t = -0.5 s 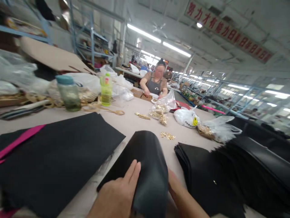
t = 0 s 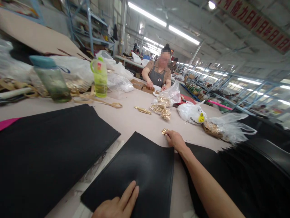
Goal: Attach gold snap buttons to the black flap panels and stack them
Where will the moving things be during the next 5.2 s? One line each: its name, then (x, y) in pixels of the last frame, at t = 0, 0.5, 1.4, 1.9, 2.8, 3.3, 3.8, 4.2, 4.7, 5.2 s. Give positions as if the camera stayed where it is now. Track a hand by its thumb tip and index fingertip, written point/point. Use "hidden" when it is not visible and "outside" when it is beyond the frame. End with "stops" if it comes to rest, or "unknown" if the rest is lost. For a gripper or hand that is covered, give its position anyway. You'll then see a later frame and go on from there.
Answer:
black flap panel: hidden hidden (142, 178) (142, 179) (134, 172) (173, 164) (212, 176) stops
black flap panel: (50, 154) (50, 154) (50, 154) (50, 154) (50, 154) (50, 154) (50, 154) (50, 154) (50, 154) (42, 201)
gold snap button: hidden hidden (149, 177) (147, 186) (138, 181) (169, 171) hidden hidden hidden hidden
small gold snap stud: hidden hidden hidden hidden hidden hidden outside (87, 208) (50, 181) hidden
right hand: (168, 136)/(164, 135) (167, 136)/(167, 138) (139, 186)/(142, 182) (138, 190)/(138, 192) (158, 173)/(160, 162) (206, 178)/(198, 153) unknown

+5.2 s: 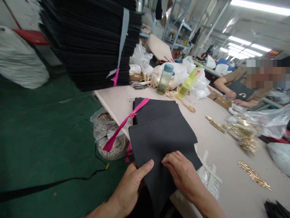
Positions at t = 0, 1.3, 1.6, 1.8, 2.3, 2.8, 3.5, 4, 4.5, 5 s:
black flap panel: (163, 151) (239, 206) (209, 192) (208, 192) (208, 188) (206, 190) (207, 190) (205, 188) (212, 188) outside
gold snap button: hidden hidden hidden hidden hidden hidden (205, 195) (205, 198) (206, 194) outside
left hand: (154, 161)/(156, 156) (198, 210)/(227, 193) (193, 204)/(216, 202) (187, 205)/(215, 203) (195, 214)/(217, 207) outside/(212, 205) outside/(211, 208) outside/(211, 209) (196, 212)/(213, 212) outside

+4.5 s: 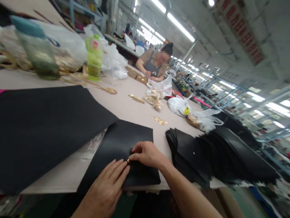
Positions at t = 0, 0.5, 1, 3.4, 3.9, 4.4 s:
black flap panel: (125, 154) (196, 148) (198, 156) hidden hidden (176, 128)
gold snap button: (128, 160) (175, 150) (194, 157) hidden hidden hidden
strip of gold snaps: (136, 99) (136, 99) (136, 99) (136, 101) (134, 112) (133, 111)
left hand: (118, 182)/(131, 169) (162, 169)/(175, 159) (187, 147)/(175, 139) unknown
right hand: (132, 157)/(134, 152) (193, 144)/(189, 132) (205, 150)/(205, 148) (135, 102)/(136, 103) (134, 113)/(137, 115) (132, 115)/(135, 110)

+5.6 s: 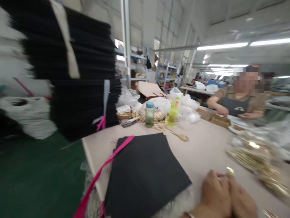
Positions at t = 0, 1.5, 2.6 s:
strip of gold snaps: (230, 174) (221, 182) (225, 186)
left hand: (220, 176)/(222, 178) (223, 172)/(222, 178) (222, 170)/(223, 179)
right hand: (220, 172)/(214, 180) (227, 170)/(217, 175) (227, 171)/(222, 182)

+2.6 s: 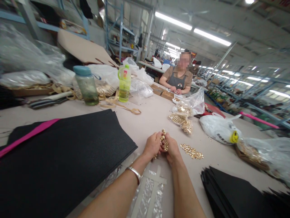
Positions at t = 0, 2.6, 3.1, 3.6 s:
strip of gold snaps: (164, 142) hidden hidden (162, 148)

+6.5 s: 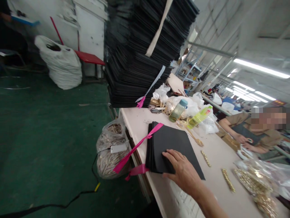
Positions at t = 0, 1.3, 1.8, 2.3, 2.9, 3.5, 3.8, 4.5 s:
black flap panel: (176, 150) (171, 146) (171, 145) (177, 150) (178, 149) (178, 150) (179, 150) (192, 171)
strip of gold snaps: hidden (145, 136) (148, 144) (151, 160) (147, 205) (152, 211) (154, 211) outside
left hand: (220, 194)/(215, 185) (151, 138)/(146, 138) (158, 150)/(153, 146) (154, 161)/(152, 165) (157, 193)/(157, 193) (162, 200)/(161, 203) (163, 201)/(163, 205) (177, 214)/outside
right hand: (167, 174)/(163, 155) (195, 161)/(198, 159) (191, 152)/(194, 149) (183, 160)/(184, 149) (177, 179)/(169, 162) (176, 174)/(168, 164) (173, 179)/(169, 170) (209, 214)/(204, 216)

